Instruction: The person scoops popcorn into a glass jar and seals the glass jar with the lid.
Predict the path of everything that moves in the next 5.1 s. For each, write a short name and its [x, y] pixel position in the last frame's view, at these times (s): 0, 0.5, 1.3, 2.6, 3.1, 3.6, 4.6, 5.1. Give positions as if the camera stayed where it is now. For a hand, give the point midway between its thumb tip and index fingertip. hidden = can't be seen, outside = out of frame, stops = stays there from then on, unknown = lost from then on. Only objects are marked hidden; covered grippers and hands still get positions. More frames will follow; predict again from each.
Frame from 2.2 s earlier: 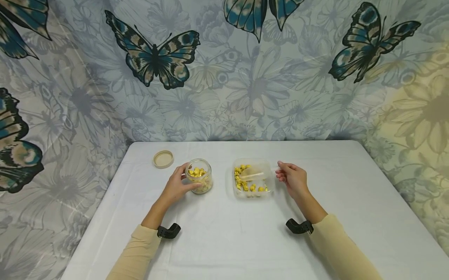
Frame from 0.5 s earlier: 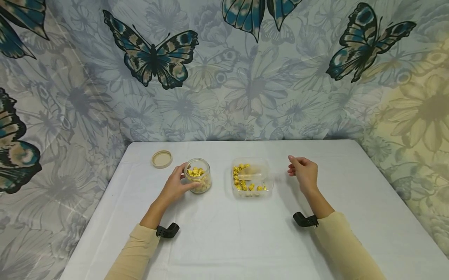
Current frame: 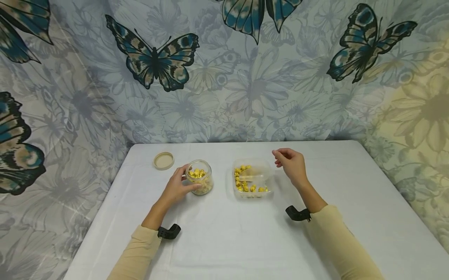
left hand: [202, 174] [203, 175] [202, 175] [200, 176] [196, 175] [186, 169] [167, 158] [168, 160]
right hand: [280, 151] [256, 154] [227, 167] [207, 175] stops

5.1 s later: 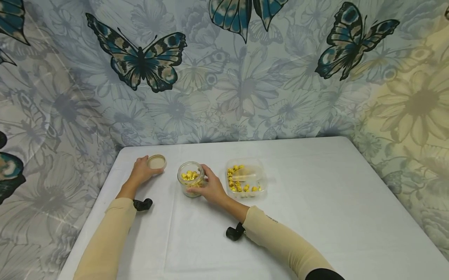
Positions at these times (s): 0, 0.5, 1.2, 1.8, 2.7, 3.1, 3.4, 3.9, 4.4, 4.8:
round beige jar lid: [156, 163] [158, 163] [162, 166] [164, 168] [164, 170] [165, 166] [169, 163] [186, 166] [192, 169] [192, 169]
left hand: [159, 163] [161, 163] [167, 165] [168, 167] [170, 168] [172, 164] [176, 162] [195, 164] [201, 168] [202, 170]

